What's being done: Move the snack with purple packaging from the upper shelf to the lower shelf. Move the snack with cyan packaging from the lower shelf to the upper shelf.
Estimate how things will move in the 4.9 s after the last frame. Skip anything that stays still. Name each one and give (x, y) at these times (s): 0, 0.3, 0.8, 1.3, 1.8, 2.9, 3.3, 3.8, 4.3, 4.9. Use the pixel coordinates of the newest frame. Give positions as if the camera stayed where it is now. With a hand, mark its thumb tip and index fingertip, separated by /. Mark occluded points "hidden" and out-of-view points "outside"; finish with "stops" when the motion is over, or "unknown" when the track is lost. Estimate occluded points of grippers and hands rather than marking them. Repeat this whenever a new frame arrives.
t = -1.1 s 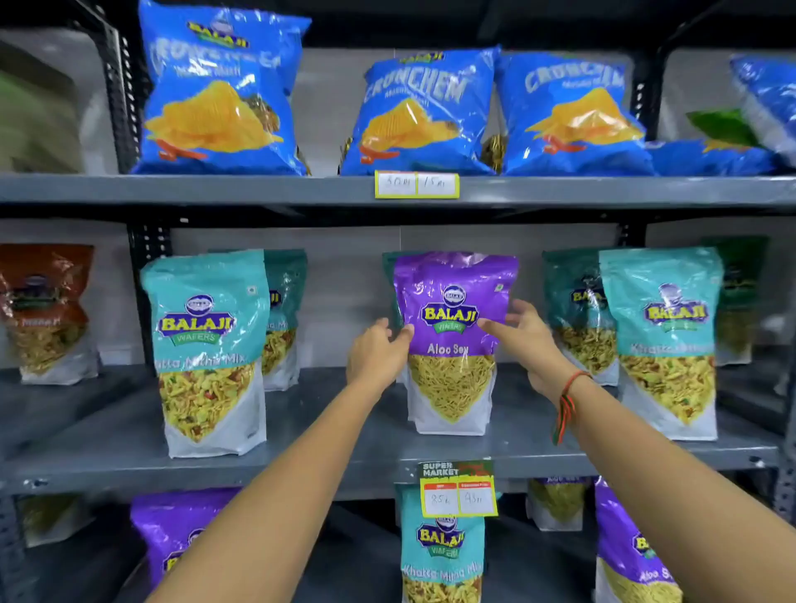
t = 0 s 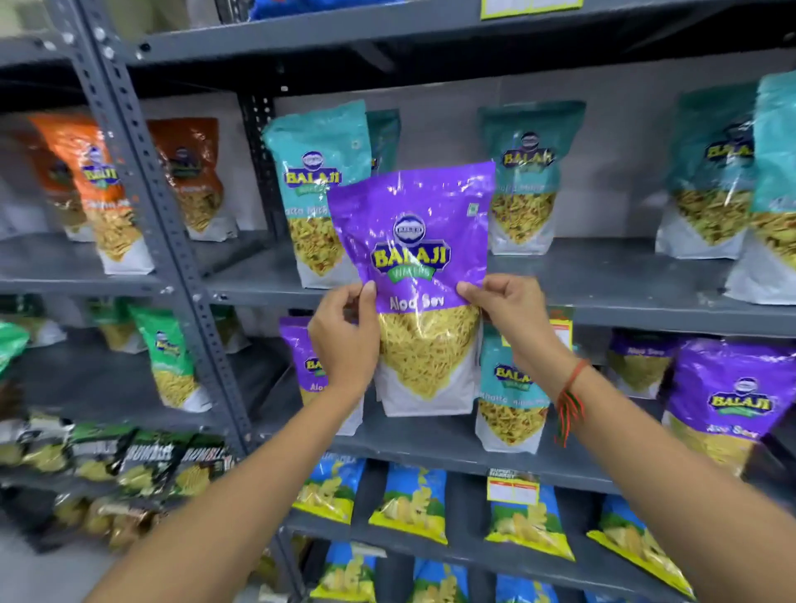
purple Balaji Aloo Sev pouch: (422, 293) (418, 380) stops
cyan Balaji Khatta Mitha Mix pouch: (512, 392) (512, 392) (512, 392) (512, 392) (515, 393) (531, 225) (512, 209) (511, 210) (536, 208) (541, 207)
left hand: (366, 285)/(369, 297) (380, 372)/(378, 378) (382, 382)/(384, 383) (442, 376)/(435, 375) (488, 373)/(481, 391) (478, 197)/(488, 212) (476, 178)/(484, 186) (495, 281)/(476, 256) (519, 277)/(498, 248) (411, 322)/(397, 313)
right hand: (458, 291)/(454, 292) (441, 378)/(440, 382) (435, 381)/(443, 403) (495, 400)/(494, 401) (542, 391)/(539, 392) (586, 199)/(580, 218) (554, 190)/(552, 198) (522, 287)/(530, 252) (546, 284)/(556, 250) (496, 306)/(505, 285)

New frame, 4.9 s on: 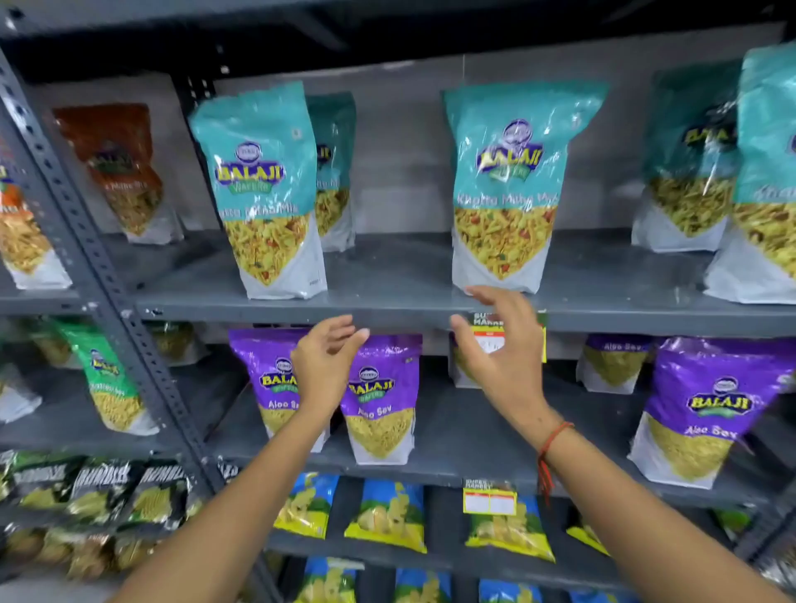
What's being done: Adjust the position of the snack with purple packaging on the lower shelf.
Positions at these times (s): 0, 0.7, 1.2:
purple Balaji Aloo Sev pouch: (379, 399) (380, 402) (468, 405)
left hand: (368, 335)/(353, 324) (373, 455)/(359, 434) (458, 444)/(440, 430)
right hand: (459, 318)/(468, 293) (406, 451)/(409, 426) (491, 456)/(494, 429)

